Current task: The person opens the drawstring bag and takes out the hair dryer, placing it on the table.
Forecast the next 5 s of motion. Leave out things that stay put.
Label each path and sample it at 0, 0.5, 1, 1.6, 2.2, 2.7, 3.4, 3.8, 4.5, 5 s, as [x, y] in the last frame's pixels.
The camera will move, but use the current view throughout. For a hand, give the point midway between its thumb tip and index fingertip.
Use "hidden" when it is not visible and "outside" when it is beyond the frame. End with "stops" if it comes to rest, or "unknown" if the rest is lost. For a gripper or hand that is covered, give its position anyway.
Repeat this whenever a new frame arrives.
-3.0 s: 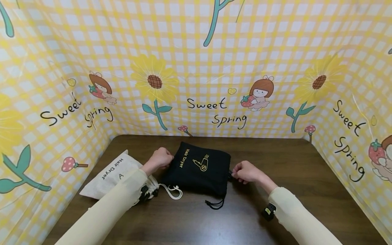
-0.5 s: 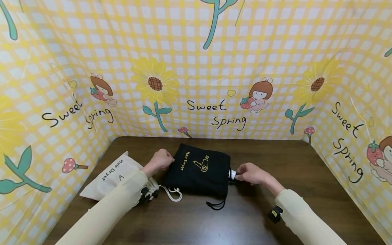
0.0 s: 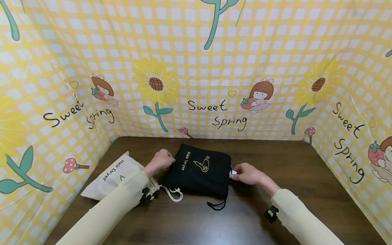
right hand: [224, 176] [225, 176] [224, 172] [225, 171] [226, 171] [226, 171] [227, 170] stops

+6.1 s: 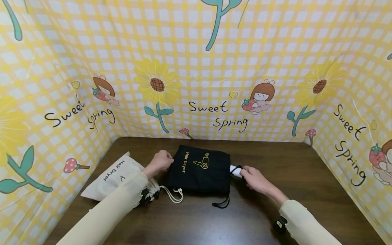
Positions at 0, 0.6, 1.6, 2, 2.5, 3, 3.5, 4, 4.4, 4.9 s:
right hand: [233, 173] [234, 172] [237, 171] [237, 172] [237, 171] [238, 173] [240, 173] stops

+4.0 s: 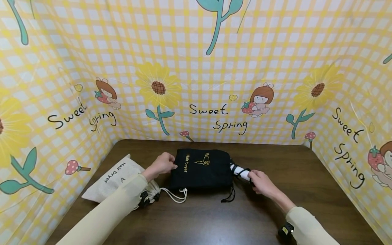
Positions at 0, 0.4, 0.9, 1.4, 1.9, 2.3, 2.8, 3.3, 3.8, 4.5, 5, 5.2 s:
right hand: [241, 175] [241, 175] [242, 174] [243, 174] [244, 174] [245, 173] [245, 173] [246, 173] [246, 173] [248, 173] stops

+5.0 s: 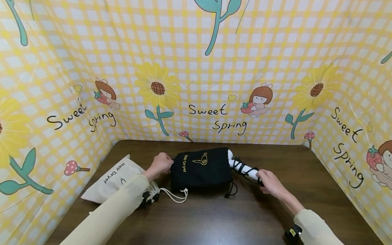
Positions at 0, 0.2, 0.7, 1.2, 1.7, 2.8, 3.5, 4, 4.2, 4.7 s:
white hair dryer with black cord: [239, 165] [239, 165] [239, 164] [239, 162] [240, 160] [242, 158] [244, 156] [245, 155] [245, 154] [248, 154]
right hand: [248, 174] [249, 174] [250, 173] [250, 173] [252, 172] [255, 171] [258, 170] [259, 169] [260, 169] [263, 168]

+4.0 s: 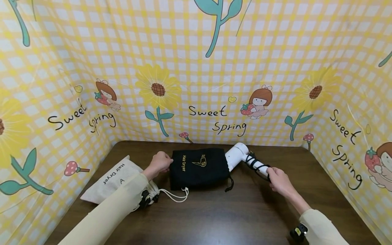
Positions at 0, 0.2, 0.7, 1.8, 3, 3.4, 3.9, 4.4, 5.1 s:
white hair dryer with black cord: [244, 157] [245, 155] [247, 155] [250, 153] [254, 152] [256, 151] [261, 150] [267, 150] [275, 151]
left hand: [167, 161] [166, 161] [167, 161] [167, 164] [192, 167] [194, 170] [195, 172] stops
right hand: [259, 170] [260, 170] [262, 169] [267, 170] [270, 169] [271, 169] [274, 169] [278, 170] [283, 171]

